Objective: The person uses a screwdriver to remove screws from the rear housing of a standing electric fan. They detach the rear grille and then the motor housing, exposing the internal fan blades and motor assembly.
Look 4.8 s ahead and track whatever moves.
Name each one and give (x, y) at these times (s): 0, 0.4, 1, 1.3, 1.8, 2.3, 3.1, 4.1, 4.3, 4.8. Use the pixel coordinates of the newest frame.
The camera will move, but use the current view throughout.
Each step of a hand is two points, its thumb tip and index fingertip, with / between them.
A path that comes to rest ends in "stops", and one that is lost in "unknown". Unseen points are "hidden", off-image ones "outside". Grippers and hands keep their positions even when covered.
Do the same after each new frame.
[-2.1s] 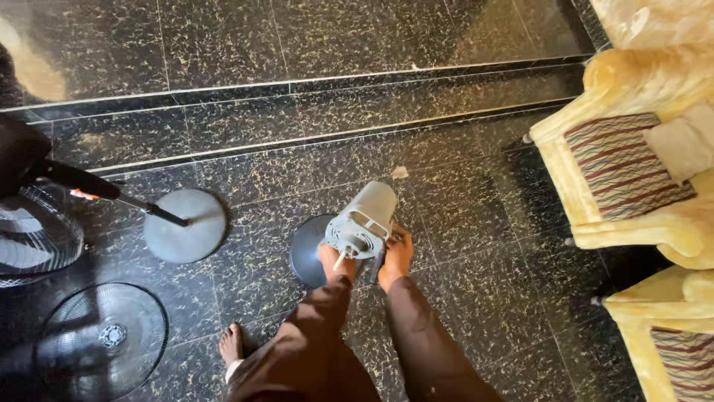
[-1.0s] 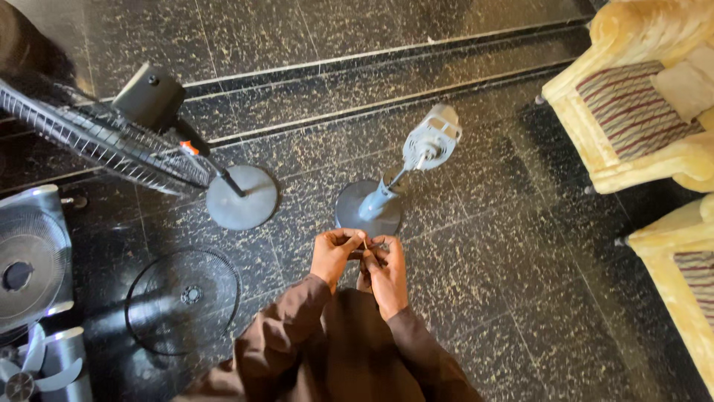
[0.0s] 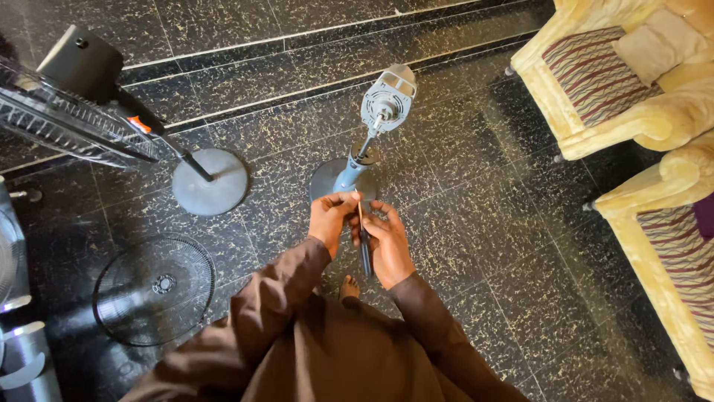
blue-grey standing fan without blades: (385, 108) (385, 108) (385, 108) (385, 108) (385, 108) (405, 119) (409, 113) (386, 83) stops
black-handled screwdriver: (364, 240) (392, 213) (377, 190) (367, 191) (386, 200) (393, 187) (381, 178) (391, 179) (390, 184) (392, 188)
left hand: (353, 197)/(360, 201) (381, 175)/(385, 178) (370, 170)/(373, 172) (368, 175)/(371, 175) (364, 178)/(359, 161) (379, 134)/(378, 97) (380, 133)/(379, 90) (376, 114)/(383, 76) stops
right hand: (367, 219)/(369, 205) (396, 214)/(387, 206) (373, 189)/(376, 162) (366, 196)/(371, 175) (388, 199)/(399, 175) (393, 187)/(402, 165) (381, 179)/(392, 155) (389, 179)/(402, 156) (387, 184)/(400, 161) (389, 189)/(402, 167)

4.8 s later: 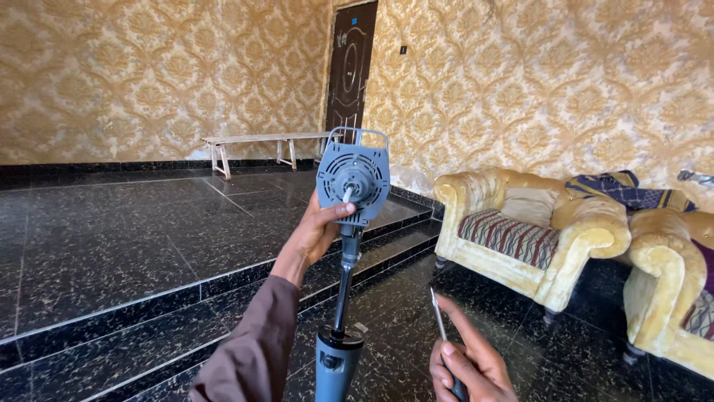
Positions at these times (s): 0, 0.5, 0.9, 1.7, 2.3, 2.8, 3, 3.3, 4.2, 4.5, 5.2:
blue-grey standing fan without blades: (353, 184) (367, 184) (365, 183) (365, 185) (372, 184) (360, 181) (352, 182) (347, 178) (357, 185) stops
black-handled screwdriver: (445, 344) (432, 353) (427, 313) (410, 274) (412, 272) (430, 263) (419, 230) (408, 214) (386, 123) (384, 129) (399, 142)
left hand: (353, 209)/(342, 175) (366, 217)/(336, 154) (366, 216)/(342, 161) (363, 215)/(341, 169) (368, 219)/(343, 169) (352, 221)/(345, 191) (346, 218)/(343, 193) (342, 212)/(340, 192) (350, 217)/(331, 181) (349, 220)/(336, 185) (333, 172)/(334, 153)
right hand: (441, 346)/(436, 295) (429, 356)/(424, 308) (426, 325)/(422, 281) (410, 285)/(394, 243) (414, 290)/(401, 249) (428, 253)/(432, 215) (420, 220)/(431, 185) (409, 207)/(423, 174) (381, 130)/(387, 93) (381, 135)/(385, 98) (396, 137)/(403, 99)

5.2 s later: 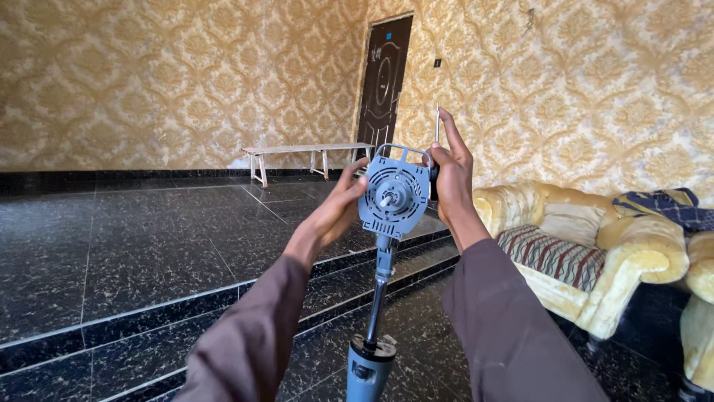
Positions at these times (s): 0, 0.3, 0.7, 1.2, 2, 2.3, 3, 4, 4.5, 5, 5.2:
black-handled screwdriver: (435, 153) (436, 147) (434, 140) (441, 138) (448, 136) (451, 136) (448, 137) (451, 141) stops
left hand: (365, 181)/(367, 163) (384, 179)/(389, 169) (387, 184)/(381, 163) (384, 185)/(377, 162) (384, 235)/(381, 162) (387, 236)/(380, 167) (398, 234)/(390, 187) (399, 232)/(371, 225) (417, 244)/(392, 212) (393, 227)/(375, 200) (390, 235)/(371, 188)
right hand: (432, 147)/(440, 108) (432, 148)/(444, 111) (429, 149)/(444, 109) (434, 146)/(449, 107) (444, 148)/(459, 106) (446, 150)/(463, 108) (445, 151)/(463, 111) (449, 151)/(463, 114) (449, 154)/(465, 120) stops

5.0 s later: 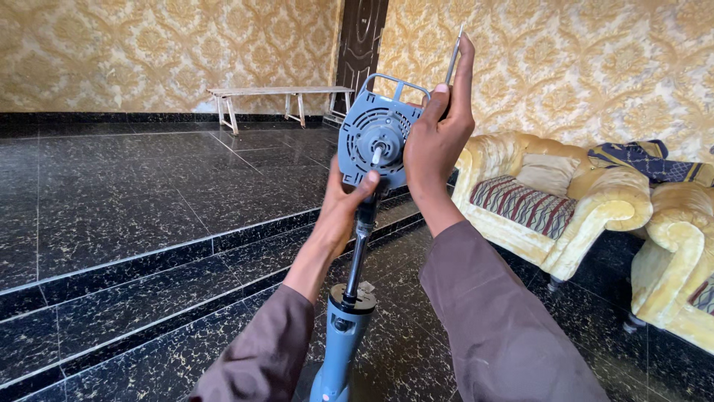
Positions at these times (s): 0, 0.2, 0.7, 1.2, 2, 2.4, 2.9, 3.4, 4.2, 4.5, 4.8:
black-handled screwdriver: (450, 76) (449, 79) (444, 81) (418, 187) (417, 191) (418, 190) (419, 188) (422, 190) (417, 192) (418, 186) (430, 193)
left hand: (378, 175)/(356, 146) (375, 184)/(352, 131) (396, 188)/(364, 136) (401, 192)/(363, 133) (403, 192)/(351, 132) (403, 192)/(353, 130) (404, 192)/(352, 133) (399, 184)/(356, 138) (397, 180)/(357, 135) (400, 184)/(350, 134) (401, 186)/(353, 135)
right hand: (444, 89)/(466, 45) (446, 90)/(468, 44) (443, 91)/(462, 45) (455, 219)/(421, 177) (443, 217)/(413, 166) (437, 211)/(409, 169) (434, 209)/(409, 176) (431, 210)/(435, 203) (428, 213)/(402, 172) (427, 201)/(404, 173) (429, 208)/(425, 180)

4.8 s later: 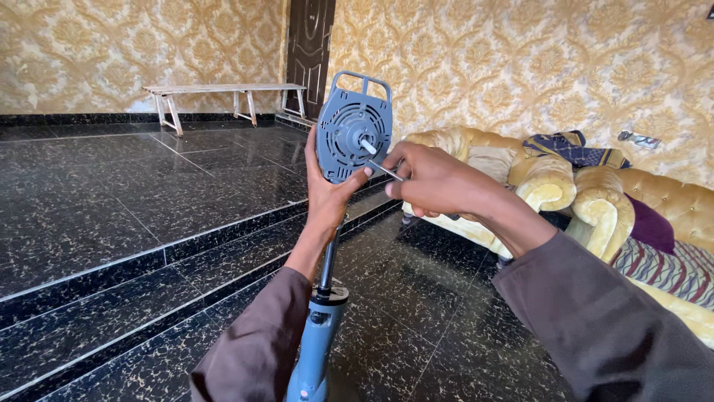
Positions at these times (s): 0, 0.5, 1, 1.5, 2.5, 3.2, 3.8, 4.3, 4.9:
black-handled screwdriver: (397, 178) (389, 167) (394, 165) (395, 168) (392, 163) (389, 158) (386, 166) (397, 170) (388, 163)
left hand: (370, 172)/(318, 125) (369, 171)/(314, 125) (367, 169)/(314, 123) (371, 170)/(315, 123) (370, 169)/(319, 127) (341, 169)/(313, 116) (353, 168)/(326, 104) (361, 167)/(330, 100) (360, 178)/(328, 94)
right hand: (398, 191)/(391, 166) (416, 182)/(391, 157) (416, 178)/(393, 149) (399, 180)/(391, 168) (398, 165)/(402, 146) (403, 170)/(395, 164) (439, 183)/(396, 165) (407, 172)/(398, 172) (416, 182)/(403, 169)

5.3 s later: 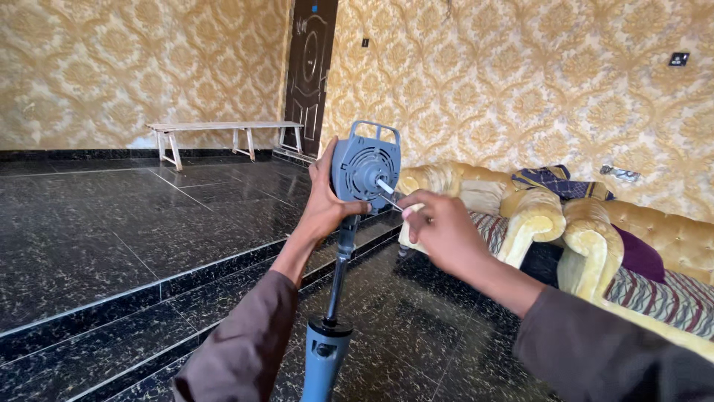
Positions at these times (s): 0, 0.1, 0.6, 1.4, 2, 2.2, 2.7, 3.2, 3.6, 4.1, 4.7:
black-handled screwdriver: (402, 210) (401, 211) (400, 202) (413, 213) (416, 218) (431, 204) (411, 193) (410, 186) (392, 185) (392, 194) (391, 193)
left hand: (367, 210)/(333, 136) (369, 210)/(329, 134) (376, 209)/(336, 133) (373, 209)/(338, 135) (374, 210)/(335, 134) (373, 209)/(335, 135) (370, 210)/(335, 141) (367, 203)/(336, 141) (342, 104)/(362, 126) (357, 124)/(364, 136) (353, 143)/(357, 132)
right hand: (407, 213)/(400, 207) (406, 220)/(401, 207) (417, 219)/(402, 206) (414, 210)/(402, 204) (412, 225)/(406, 209) (426, 211)/(426, 191) (383, 191)/(387, 194) (382, 191)/(386, 191) (369, 190)/(374, 165) (366, 198)/(373, 164) (371, 189)/(375, 166)

